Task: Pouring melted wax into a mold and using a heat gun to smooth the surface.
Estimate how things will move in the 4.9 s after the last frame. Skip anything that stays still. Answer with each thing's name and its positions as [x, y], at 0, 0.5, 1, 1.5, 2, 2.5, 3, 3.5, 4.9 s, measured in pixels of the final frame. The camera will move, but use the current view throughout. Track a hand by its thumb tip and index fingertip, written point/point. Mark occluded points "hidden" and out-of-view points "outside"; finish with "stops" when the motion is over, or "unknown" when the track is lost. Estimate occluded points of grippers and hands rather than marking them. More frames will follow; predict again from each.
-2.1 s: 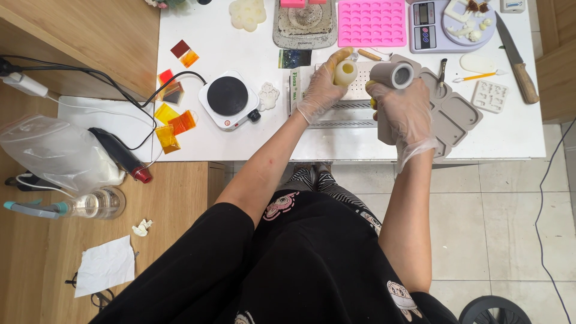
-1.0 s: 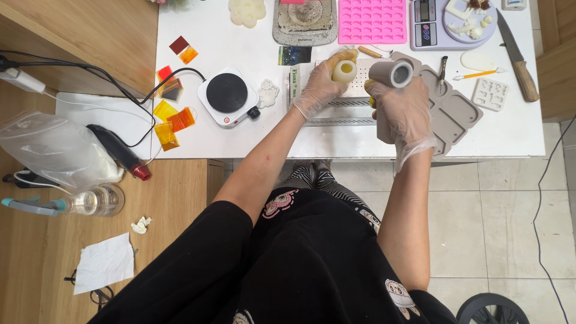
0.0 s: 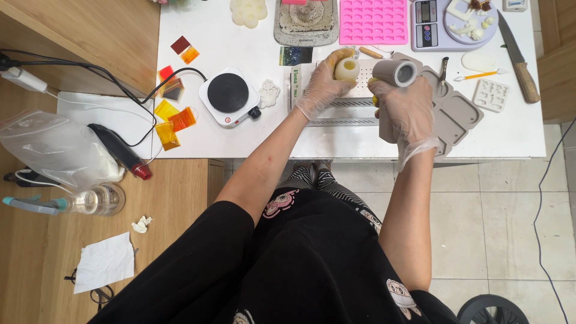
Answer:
gray heat gun: [392, 88] [393, 88] [391, 89] [392, 88] [393, 89] [396, 88] [400, 87] [402, 89] [427, 114]
left hand: [354, 88]/[353, 52] [361, 87]/[351, 56] [355, 85]/[352, 51] [364, 92]/[356, 53] [359, 90]/[356, 57] [347, 89]/[355, 50] [332, 87]/[356, 50] [347, 86]/[354, 52] [340, 115]/[344, 60]
right hand: [373, 86]/[380, 85] [374, 83]/[382, 77] [372, 88]/[379, 87] [372, 87]/[381, 86] [373, 87]/[380, 87] [376, 85]/[385, 76] [380, 84]/[391, 70] [382, 88]/[390, 76] [392, 116]/[406, 90]

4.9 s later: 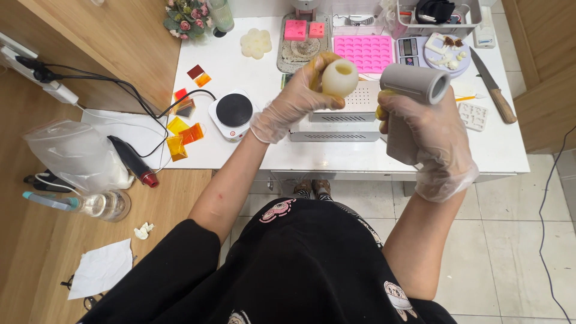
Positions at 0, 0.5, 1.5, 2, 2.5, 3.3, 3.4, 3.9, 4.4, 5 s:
egg-shaped translucent silicone mold: [339, 78] [334, 107] [327, 114] [328, 114] [328, 113] [324, 108] [321, 98] [327, 49] [340, 48] [343, 58]
gray heat gun: [410, 99] [389, 110] [369, 117] [372, 116] [373, 115] [380, 113] [381, 113] [376, 116] [383, 115] [384, 118]
left hand: [341, 110]/[343, 64] [352, 132]/[339, 83] [347, 134]/[341, 96] [348, 135]/[340, 96] [345, 134]/[338, 98] [342, 132]/[337, 88] [343, 124]/[334, 76] [353, 95]/[347, 13] [373, 86]/outside [377, 91]/[341, 3]
right hand: [383, 99]/[393, 84] [369, 120]/[379, 109] [348, 133]/[360, 123] [350, 127]/[360, 128] [352, 127]/[362, 128] [355, 121]/[370, 112] [356, 122]/[371, 111] [358, 127]/[367, 125] [350, 121]/[365, 134] [361, 126]/[367, 135]

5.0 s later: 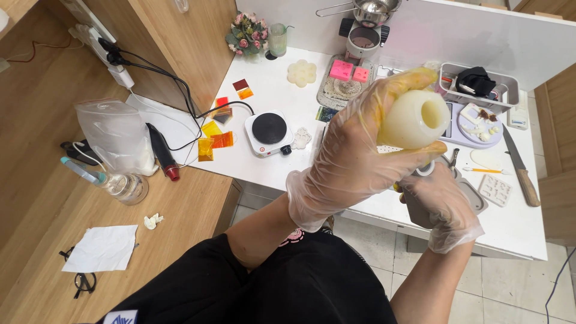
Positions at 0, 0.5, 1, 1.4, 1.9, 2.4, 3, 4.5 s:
egg-shaped translucent silicone mold: [415, 120] [408, 137] [391, 169] [380, 177] [378, 178] [374, 154] [370, 157] [370, 164]
gray heat gun: [422, 173] [416, 210] [416, 211] [422, 178] [423, 175] [423, 173] [421, 174] [415, 175]
left hand: [440, 153]/[427, 78] [436, 181]/[434, 109] [400, 220]/[425, 155] [382, 230]/[421, 156] [378, 230]/[418, 161] [386, 188]/[391, 144] [383, 188]/[384, 139] [378, 187]/[377, 155]
right hand: [399, 176]/[401, 185] [401, 187]/[405, 178] [394, 178]/[411, 198] [394, 181]/[407, 189] [396, 188]/[409, 190] [400, 178]/[411, 180] [395, 181]/[408, 186] [395, 182]/[401, 186]

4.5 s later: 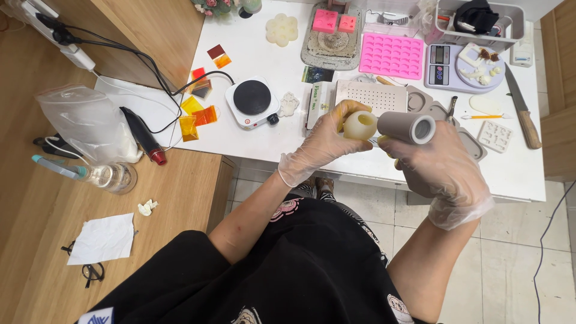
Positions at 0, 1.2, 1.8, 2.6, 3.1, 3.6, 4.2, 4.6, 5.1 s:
left hand: [369, 150]/[367, 115] [372, 154]/[370, 116] [354, 139]/[369, 96] [369, 149]/[369, 102] [372, 149]/[374, 108] [368, 146]/[370, 104] [372, 149]/[362, 116] [371, 148]/[370, 119] [366, 143]/[371, 109]
right hand: [385, 145]/[392, 148] [384, 146]/[388, 147] [383, 147]/[389, 151] [395, 162]/[377, 148] [385, 148]/[387, 150] [387, 150]/[381, 148] [389, 152]/[381, 150] [384, 148]/[386, 151] [385, 147]/[386, 145]

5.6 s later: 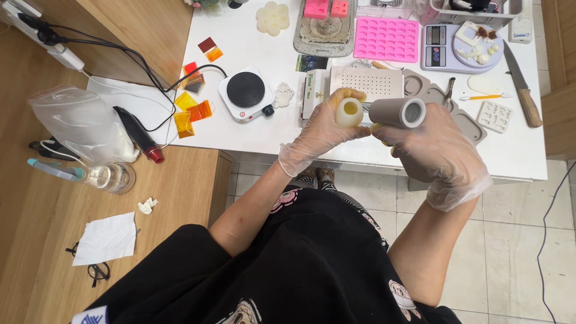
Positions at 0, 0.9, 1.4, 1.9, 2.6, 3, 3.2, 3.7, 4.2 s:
left hand: [368, 137]/[363, 99] [365, 137]/[359, 106] [365, 138]/[360, 103] [355, 132]/[363, 88] [364, 135]/[364, 102] [364, 136]/[360, 102] [363, 136]/[355, 101] [363, 135]/[361, 102] [360, 129]/[361, 93]
right hand: [377, 136]/[379, 137] [386, 144]/[377, 139] [376, 135]/[379, 138] [388, 147]/[376, 138] [396, 150]/[375, 136] [388, 146]/[375, 138] [402, 150]/[375, 134] [377, 136]/[378, 142] [394, 153]/[374, 137]

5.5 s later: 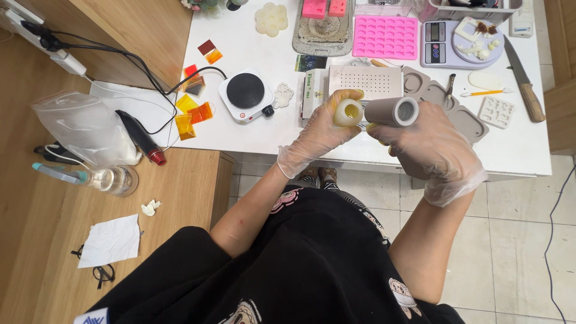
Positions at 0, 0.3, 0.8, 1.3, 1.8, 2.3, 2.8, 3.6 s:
right hand: [372, 128]/[385, 144] [373, 131]/[384, 144] [379, 142]/[374, 140] [394, 147]/[371, 134] [378, 137]/[378, 143] [374, 134]/[385, 144] [372, 130]/[391, 147] [368, 124]/[380, 124]

